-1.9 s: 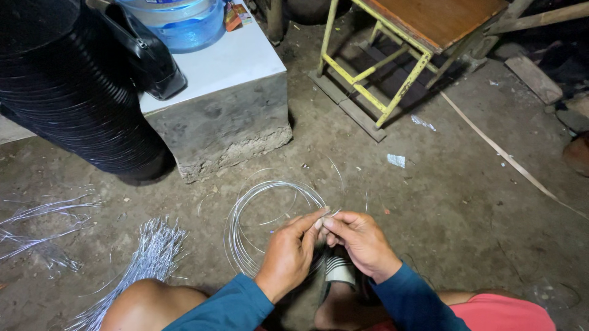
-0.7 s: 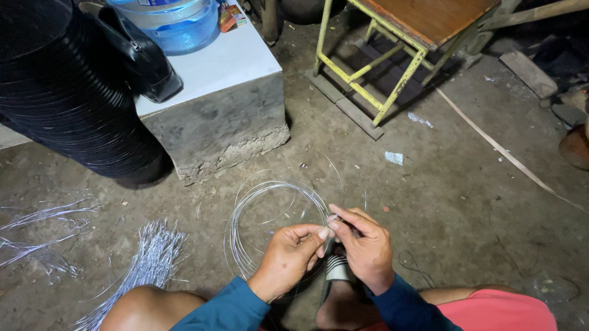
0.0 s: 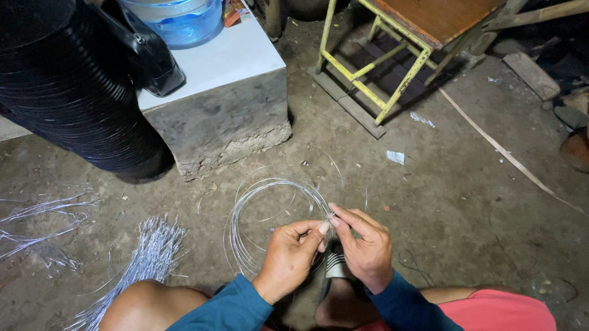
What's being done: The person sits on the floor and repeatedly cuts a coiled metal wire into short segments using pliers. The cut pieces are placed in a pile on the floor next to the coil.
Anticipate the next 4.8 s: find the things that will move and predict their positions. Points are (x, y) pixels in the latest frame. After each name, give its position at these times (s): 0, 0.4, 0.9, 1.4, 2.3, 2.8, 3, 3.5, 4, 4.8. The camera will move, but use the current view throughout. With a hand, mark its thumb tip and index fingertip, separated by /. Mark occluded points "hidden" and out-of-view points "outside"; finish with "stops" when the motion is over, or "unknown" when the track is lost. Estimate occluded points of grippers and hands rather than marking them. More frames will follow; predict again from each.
coil of thin silver wire: (278, 230) (278, 232) (283, 231) (295, 219) (309, 218) (307, 213) (313, 226) (311, 210) (305, 218) (312, 209)
left hand: (325, 230)/(332, 230) (325, 231)/(334, 228) (321, 209)/(335, 219) (300, 115)/(316, 124) (308, 130)/(316, 112) (316, 146)/(329, 145) (316, 124)/(333, 126) (340, 22)/(352, 29) (343, 10)/(356, 26) (314, 168)/(322, 168)
right hand: (334, 220)/(333, 204) (335, 222)/(330, 208) (346, 171)/(341, 173) (294, 186)/(292, 198) (336, 93)/(324, 90) (344, 76)/(333, 73) (365, 56)/(343, 53) (324, 116)/(312, 125) (328, 104)/(318, 103) (353, 112)/(343, 113)

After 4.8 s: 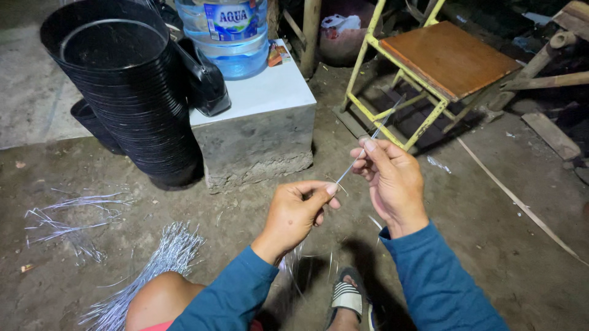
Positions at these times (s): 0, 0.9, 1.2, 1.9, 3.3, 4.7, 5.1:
coil of thin silver wire: (327, 225) (323, 229) (315, 234) (321, 245) (314, 252) (325, 263) (331, 258)
pliers with blue and white handles: (374, 317) (374, 317) (374, 317) (374, 317) (374, 317) (374, 317) (371, 305)
left hand: (332, 189)/(339, 191) (304, 200)/(307, 201) (300, 196)/(303, 209) (319, 211)/(322, 212) (311, 211)/(312, 211) stops
right hand: (371, 146)/(362, 146) (399, 155)/(395, 157) (409, 152)/(403, 155) (395, 163)/(390, 166) (371, 180)/(366, 183) (371, 232)/(368, 226) (363, 318)/(374, 314)

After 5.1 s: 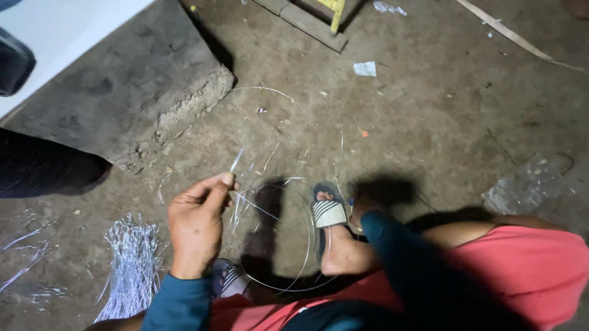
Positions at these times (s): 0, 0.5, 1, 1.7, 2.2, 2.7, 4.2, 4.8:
coil of thin silver wire: (276, 221) (269, 225) (262, 234) (256, 239) (254, 242) (253, 242) (248, 246) (167, 247)
pliers with blue and white handles: (354, 206) (338, 160) (285, 199) (300, 206) (308, 210) (282, 202) (358, 191) (332, 220)
left hand: (226, 180)/(232, 176) (244, 179)/(248, 176) (256, 182)/(261, 177) (253, 185)/(259, 183) (253, 185)/(257, 186) (253, 186)/(259, 184) (208, 184)/(214, 176) outside/(21, 149)
right hand: (350, 220)/(360, 211) (337, 169)/(349, 163) (284, 209)/(296, 214) (294, 222)/(301, 210) (309, 219)/(299, 208) (283, 214)/(278, 207) (357, 200)/(371, 201) (338, 237)/(342, 227)

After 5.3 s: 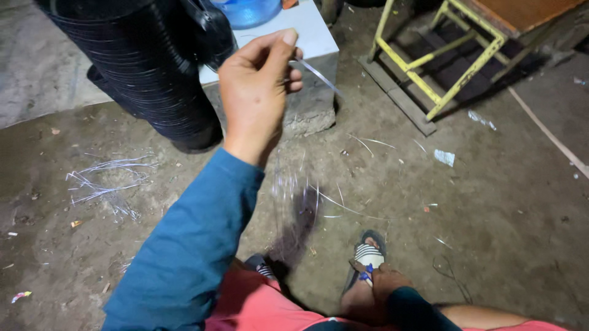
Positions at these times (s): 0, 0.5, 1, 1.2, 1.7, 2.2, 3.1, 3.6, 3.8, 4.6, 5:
coil of thin silver wire: (308, 184) (319, 162) (332, 164) (343, 174) (350, 182) (327, 198) (344, 185) (331, 195) (336, 199) (336, 204) (323, 194)
left hand: (289, 34)/(297, 38) outside outside (376, 32)/(377, 35) (342, 70)/(347, 71) (302, 28)/(312, 24) outside outside outside (254, 2)/outside (292, 135)/(277, 121)
right hand: (372, 289)/(378, 277) (378, 293)/(380, 273) (412, 233)/(416, 224) (433, 131)/(456, 88) (460, 131)/(449, 119) (530, 173)/(532, 164) (446, 138)/(428, 134) (346, 140)/(338, 133) (345, 148)/(334, 140) (335, 161)/(331, 160) (342, 153)/(341, 155)

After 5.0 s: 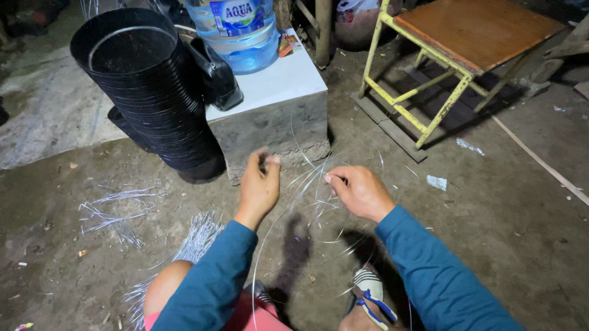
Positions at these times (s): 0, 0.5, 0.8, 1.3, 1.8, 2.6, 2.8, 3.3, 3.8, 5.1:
coil of thin silver wire: (313, 216) (318, 226) (309, 195) (266, 181) (269, 203) (287, 203) (284, 203) (284, 205) (285, 204) (277, 217)
left hand: (284, 163)/(271, 152) (297, 179)/(302, 175) (257, 163)/(254, 162) (294, 167)/(296, 156) (287, 169)/(297, 164) (337, 226)/(346, 230) (339, 229)/(348, 234) (336, 226)/(343, 230) (337, 226)/(344, 232) (231, 27)/(239, 36)
right hand: (328, 178)/(328, 180) (330, 179)/(330, 182) (370, 152)/(364, 152) (340, 176)/(335, 178) (313, 255)/(308, 246) (361, 199)/(352, 187) (361, 203)/(352, 192) (353, 217)/(347, 207) (348, 216)/(352, 194) (328, 203)/(317, 207)

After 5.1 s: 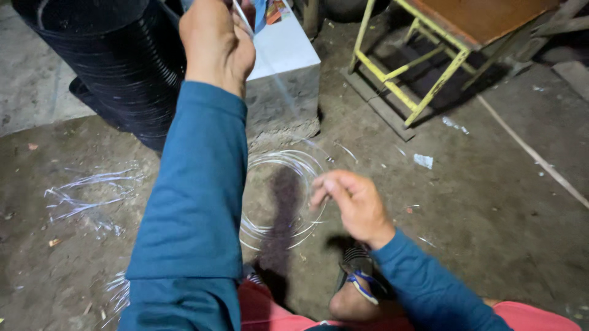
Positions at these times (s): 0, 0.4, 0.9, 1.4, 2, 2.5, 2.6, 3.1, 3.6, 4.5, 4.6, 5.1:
coil of thin silver wire: (276, 198) (274, 198) (281, 196) (289, 211) (286, 213) (282, 213) (281, 211) (278, 204) (283, 191) (295, 187) stops
pliers with blue and white handles: (361, 281) (361, 281) (361, 281) (361, 281) (361, 281) (361, 281) (361, 281) (361, 281) (361, 281) (361, 281) (360, 278) (361, 251)
left hand: outside (330, 120)/(347, 128) (348, 147)/(355, 144) outside outside (335, 95)/(367, 109) (346, 132)/(364, 136) (348, 150)/(350, 145) (343, 160)/(343, 158) (340, 187)/(343, 186) stops
right hand: (329, 182)/(317, 187) (375, 79)/(357, 79) (369, 56)/(353, 52) (345, 99)/(324, 84) (346, 74)/(334, 75) (398, 70)/(381, 66) (403, 73)/(387, 70) (394, 100)/(380, 96) (380, 126)/(374, 112) (344, 230)/(339, 222) (345, 259)/(347, 244) (360, 255)/(363, 248)

